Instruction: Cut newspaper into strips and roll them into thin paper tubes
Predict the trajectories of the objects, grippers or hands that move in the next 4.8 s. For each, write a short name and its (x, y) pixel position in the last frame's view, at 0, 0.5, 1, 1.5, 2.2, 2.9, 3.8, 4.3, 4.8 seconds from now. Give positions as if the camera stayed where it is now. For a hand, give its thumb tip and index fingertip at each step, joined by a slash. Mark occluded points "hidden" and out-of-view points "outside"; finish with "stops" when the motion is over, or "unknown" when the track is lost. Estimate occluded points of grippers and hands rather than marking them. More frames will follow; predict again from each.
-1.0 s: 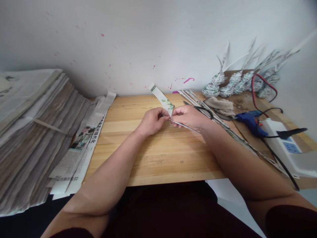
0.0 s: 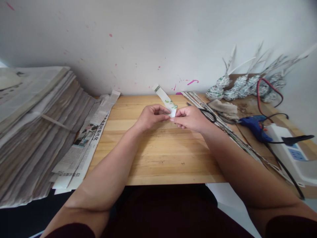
partly rolled newspaper strip with green print: (170, 104) (170, 105) (170, 105) (169, 105) (158, 126) (163, 104) (164, 106) (162, 104) (161, 104)
left hand: (170, 118)/(169, 113) (171, 117)/(168, 115) (172, 113)/(168, 109) (175, 114)/(168, 118) (156, 103)/(158, 102) (160, 99)/(164, 113) (175, 111)/(174, 117) (169, 107)/(168, 111) (167, 106)/(166, 108)
right hand: (169, 120)/(174, 121) (169, 120)/(174, 120) (170, 116)/(175, 117) (169, 118)/(174, 119) (168, 145)/(171, 143) (170, 116)/(175, 118) (170, 119)/(172, 121) (168, 118)/(170, 121) (168, 117)/(169, 121)

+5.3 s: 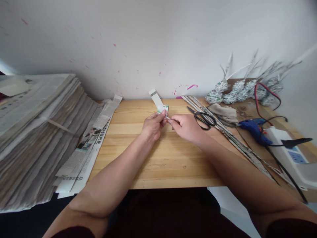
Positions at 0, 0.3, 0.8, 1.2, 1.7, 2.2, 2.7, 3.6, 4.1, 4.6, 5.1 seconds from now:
left hand: (168, 109)/(164, 114) (168, 109)/(163, 115) (166, 110)/(164, 114) (164, 111)/(165, 112) (166, 113)/(167, 114) (165, 113)/(167, 113) (168, 116)/(169, 115) (166, 113)/(166, 113) stops
right hand: (168, 120)/(173, 129) (167, 120)/(171, 130) (167, 122)/(166, 126) (170, 120)/(170, 126) (171, 121)/(170, 127) (172, 121)/(172, 126) (173, 123)/(171, 129) (170, 124)/(172, 133) (171, 121)/(171, 127) (169, 123)/(172, 129) (170, 123)/(172, 130)

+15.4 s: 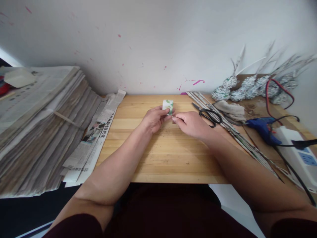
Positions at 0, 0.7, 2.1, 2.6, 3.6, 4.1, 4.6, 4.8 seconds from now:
partly rolled newspaper strip with green print: (168, 107) (170, 108) (175, 109) (175, 110) (174, 112) (173, 111) stops
left hand: (170, 111)/(171, 108) (173, 109)/(169, 108) (177, 116)/(175, 113) (177, 118)/(175, 114) (172, 118)/(172, 115) (174, 120)/(175, 114) (171, 119)/(172, 115) (170, 120)/(171, 114)
right hand: (174, 119)/(176, 126) (173, 120)/(173, 120) (176, 116)/(179, 116) (177, 118)/(179, 117) (176, 120)/(178, 117) (176, 121)/(178, 119) (176, 119)/(175, 121) (176, 120)/(174, 120)

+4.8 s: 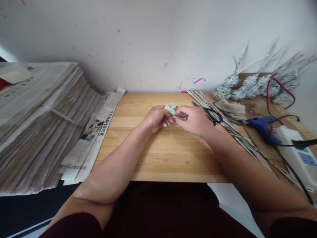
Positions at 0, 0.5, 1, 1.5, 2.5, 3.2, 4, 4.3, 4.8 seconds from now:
partly rolled newspaper strip with green print: (171, 110) (172, 110) (174, 109) (177, 106) (174, 104) (171, 105) (170, 106) (170, 106) (168, 106)
left hand: (170, 118)/(172, 113) (170, 118)/(171, 112) (170, 115)/(171, 112) (173, 114)/(176, 108) (178, 108)/(175, 109) (174, 109)/(174, 107) (174, 112)/(173, 110) (173, 114)/(173, 111) (174, 111)/(173, 110)
right hand: (176, 118)/(174, 119) (173, 118)/(176, 119) (173, 117)/(179, 118) (177, 113)/(182, 113) (178, 113)/(179, 113) (180, 113)/(180, 115) (179, 115)/(178, 117) (180, 117)/(178, 119) (177, 115)/(178, 117)

